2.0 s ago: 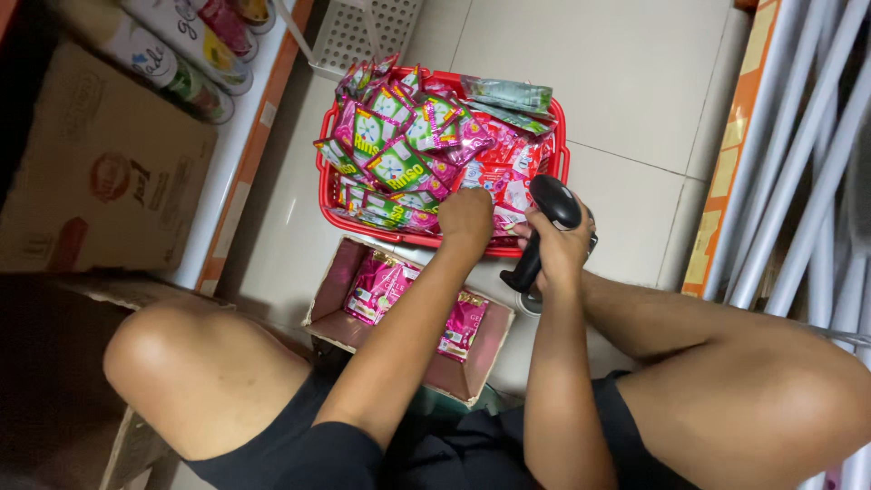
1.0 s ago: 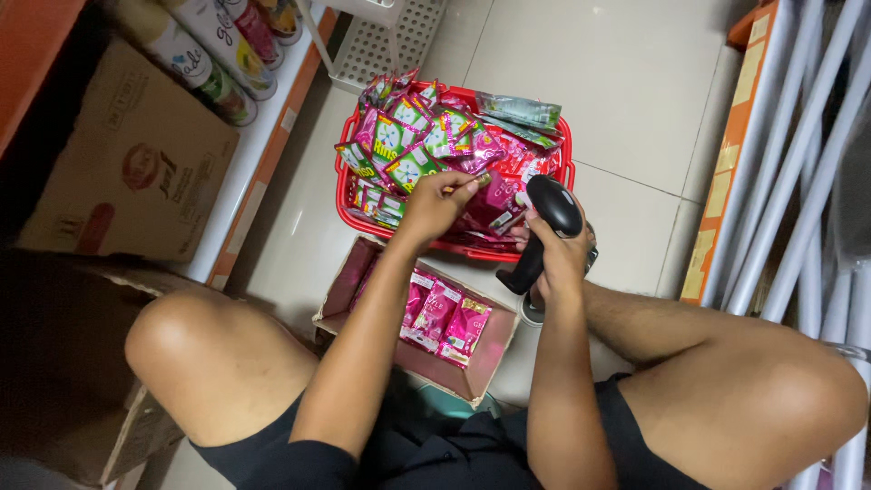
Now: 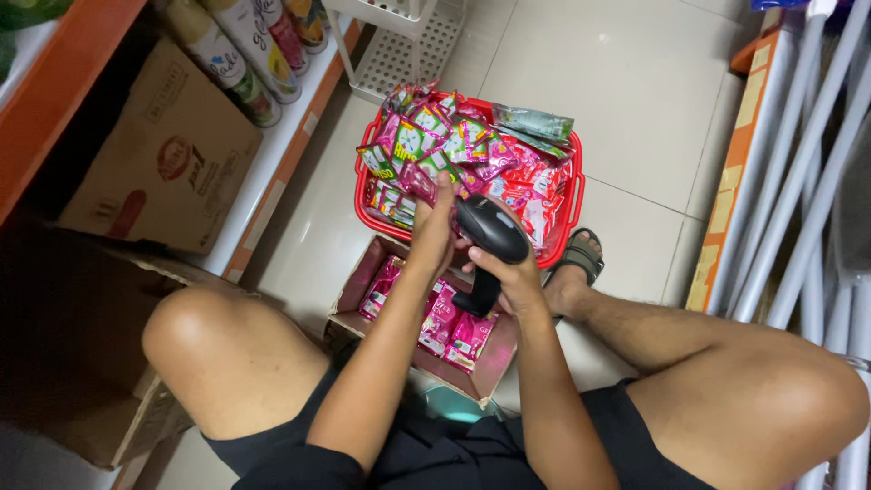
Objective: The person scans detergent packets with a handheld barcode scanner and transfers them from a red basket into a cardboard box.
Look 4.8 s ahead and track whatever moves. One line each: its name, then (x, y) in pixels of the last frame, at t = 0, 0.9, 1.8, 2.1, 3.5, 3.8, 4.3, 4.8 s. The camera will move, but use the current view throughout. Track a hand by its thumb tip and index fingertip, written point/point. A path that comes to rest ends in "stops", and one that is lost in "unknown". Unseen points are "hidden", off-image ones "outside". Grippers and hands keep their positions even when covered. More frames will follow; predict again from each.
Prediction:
black handheld barcode scanner: (491, 245) (466, 254) (519, 235) (507, 235) (548, 228) (556, 226) stops
magenta Gentle Gen detergent packet: (425, 188) (429, 182) (457, 245) (443, 268) (405, 296) hidden hidden hidden
left hand: (428, 169)/(432, 165) (419, 163)/(441, 191) (460, 216)/(464, 214) (441, 259)/(425, 261) (414, 303)/(401, 287) (446, 311)/(439, 307) (477, 236)/(491, 230) (487, 221)/(488, 221)
right hand: (467, 254)/(490, 199) (450, 283)/(464, 221) (495, 227)/(511, 206) (486, 230)/(513, 196) (526, 216)/(563, 189) (537, 211)/(575, 192) (545, 216)/(582, 199) (542, 217)/(580, 200)

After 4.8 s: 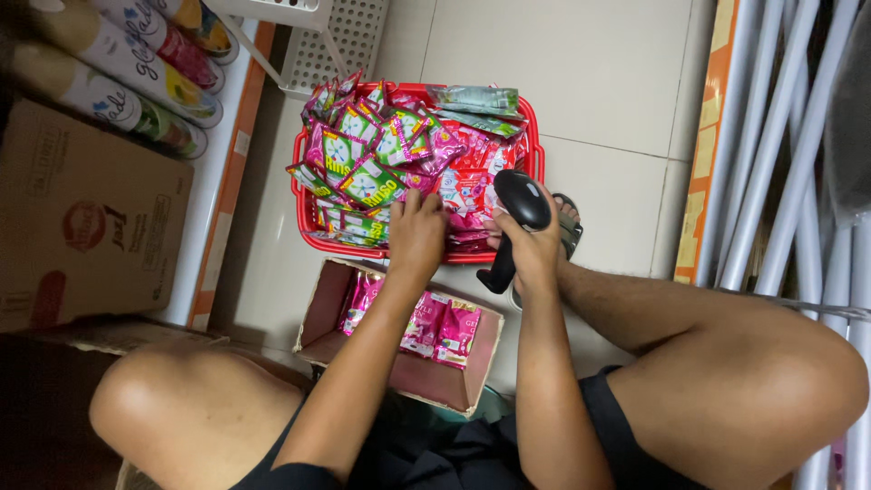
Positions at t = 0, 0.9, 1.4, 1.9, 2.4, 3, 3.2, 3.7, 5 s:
black handheld barcode scanner: (516, 222) (484, 229) (483, 235) (482, 236) (440, 249) (438, 256) (437, 254) (443, 248) (465, 238)
magenta Gentle Gen detergent packet: (465, 227) (416, 218) (418, 218) (389, 212) (388, 189) (379, 193) (377, 196) (393, 227) (399, 307)
left hand: (441, 222)/(443, 221) (384, 191)/(388, 182) (372, 180)/(357, 174) (369, 205)/(350, 148) (377, 181)/(399, 192) (370, 180)/(394, 190) (367, 179)/(392, 193) (373, 199)/(386, 190) (408, 322)/(394, 311)
right hand: (495, 211)/(535, 182) (465, 224)/(474, 206) (457, 235)/(468, 211) (457, 245)/(482, 188) (418, 278)/(431, 208) (427, 289)/(423, 219) (427, 288)/(426, 218) (420, 268)/(438, 196) (440, 248)/(462, 187)

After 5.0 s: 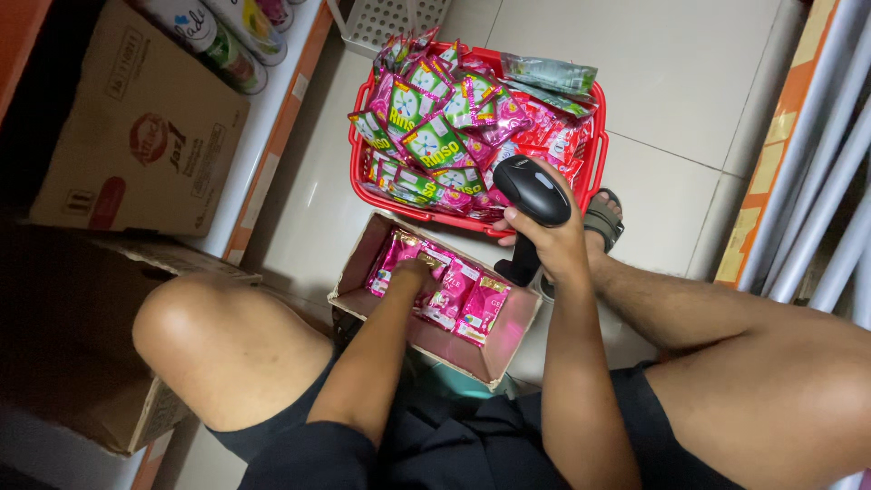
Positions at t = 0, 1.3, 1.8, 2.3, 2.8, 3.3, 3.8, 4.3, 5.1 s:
black handheld barcode scanner: (531, 207) (548, 210) (571, 207) (524, 216) (511, 223) (516, 222) (546, 209) (540, 211) (538, 211)
magenta Gentle Gen detergent packet: hidden hidden (503, 202) (462, 174) (454, 175) (425, 173) (457, 250) (445, 290) (461, 294)
left hand: (435, 292)/(422, 280) (475, 275)/(471, 272) (497, 212)/(490, 186) (445, 169)/(447, 164) (443, 157)/(439, 150) (401, 150)/(446, 144) (459, 247)/(464, 255) (445, 294)/(448, 291) (448, 297)/(446, 288)
right hand: (505, 212)/(537, 156) (524, 200)/(548, 177) (572, 189)/(555, 189) (508, 210)/(515, 195) (487, 233)/(493, 204) (495, 233)/(497, 197) (526, 205)/(530, 181) (519, 207)/(527, 186) (516, 207)/(526, 190)

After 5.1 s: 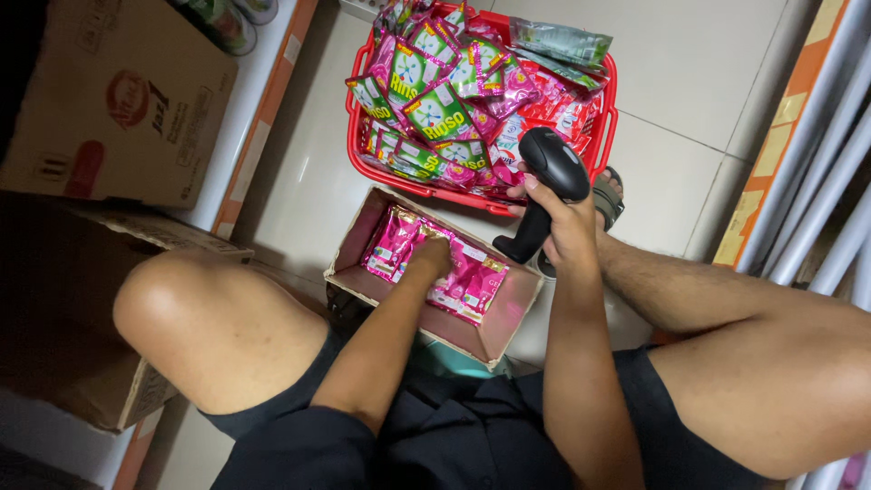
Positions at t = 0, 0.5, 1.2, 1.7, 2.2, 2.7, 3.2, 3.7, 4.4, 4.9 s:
black handheld barcode scanner: (547, 186) (547, 185) (600, 180) (586, 185) (578, 191) (580, 195) (575, 194) (562, 199) (531, 198) (501, 212)
magenta Gentle Gen detergent packet: hidden hidden hidden hidden hidden (525, 183) (505, 168) (485, 173) (455, 129) (453, 126)
left hand: (446, 275)/(443, 266) (463, 296)/(464, 291) (510, 299)/(505, 302) (503, 197)/(514, 184) (495, 188)/(507, 186) (511, 173)/(517, 174) (474, 137)/(488, 127) (452, 111)/(424, 109) (439, 122)/(454, 125) (440, 113)/(459, 120)
right hand: (525, 182)/(535, 164) (524, 180)/(536, 160) (581, 164)/(594, 156) (565, 171)/(600, 147) (555, 180)/(595, 150) (556, 183)/(595, 151) (555, 180)/(572, 170) (549, 188)/(549, 175) (503, 213)/(536, 146) (484, 241)/(495, 169)

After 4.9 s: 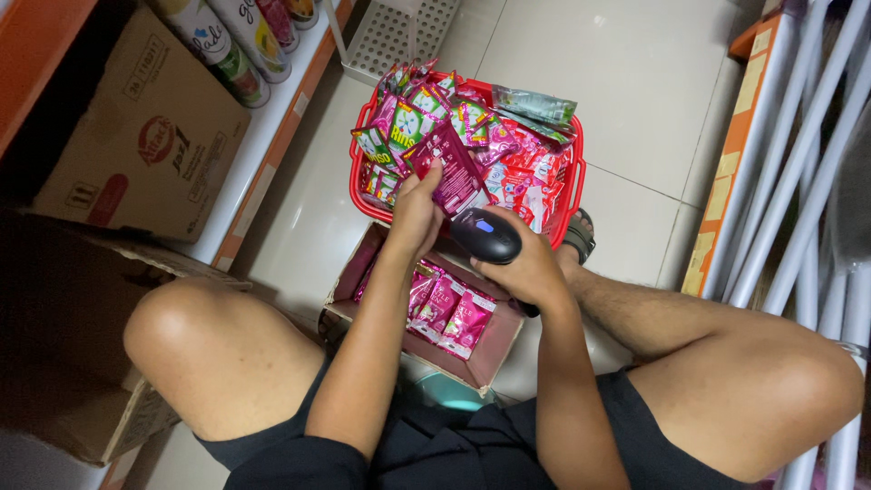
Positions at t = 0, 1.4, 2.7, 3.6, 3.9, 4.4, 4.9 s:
black handheld barcode scanner: (489, 244) (536, 227) (551, 217) (548, 230) (556, 227) (531, 232) (542, 229)
magenta Gentle Gen detergent packet: (446, 170) (465, 227) (437, 303) hidden hidden (449, 311) (449, 311)
magenta Gentle Gen detergent packet: hidden hidden hidden hidden (518, 223) (480, 211) (470, 196)
left hand: (436, 159)/(452, 166) (455, 232)/(461, 226) (440, 303)/(437, 300) (502, 236)/(503, 232) (507, 214)/(509, 212) (466, 178)/(474, 170) (459, 166)/(439, 165)
right hand: (474, 269)/(483, 207) (516, 226)/(525, 211) (530, 207)/(561, 179) (526, 220)/(558, 200) (535, 215)/(564, 198) (514, 223)/(523, 220) (529, 217)/(525, 208)

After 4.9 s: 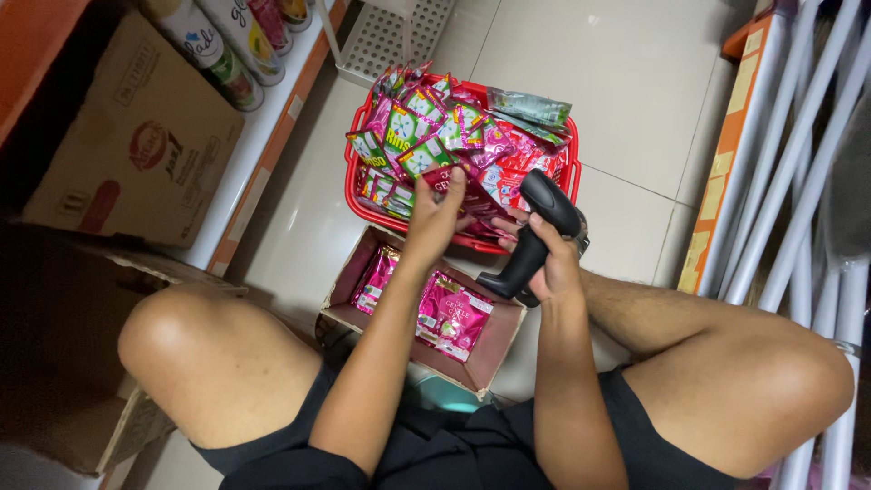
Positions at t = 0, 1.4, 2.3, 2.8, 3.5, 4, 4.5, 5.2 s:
black handheld barcode scanner: (539, 229) (541, 229) (537, 229) (545, 219) (557, 214) (560, 214) (555, 221) (558, 173)
magenta Gentle Gen detergent packet: (467, 197) (478, 205) (466, 253) (456, 330) (467, 333) (469, 328) (462, 326) (462, 326)
left hand: (455, 168)/(436, 166) (483, 210)/(476, 199) (470, 272)/(450, 274) (469, 338)/(458, 334) (477, 345)/(467, 333) (476, 341)/(474, 334) (493, 299)/(495, 293) (494, 220)/(493, 220)
right hand: (526, 218)/(522, 208) (526, 220)/(532, 209) (520, 217)/(531, 207) (529, 205)/(539, 201) (539, 198)/(560, 195) (541, 196)/(565, 195) (537, 211)/(574, 176) (541, 194)/(571, 144)

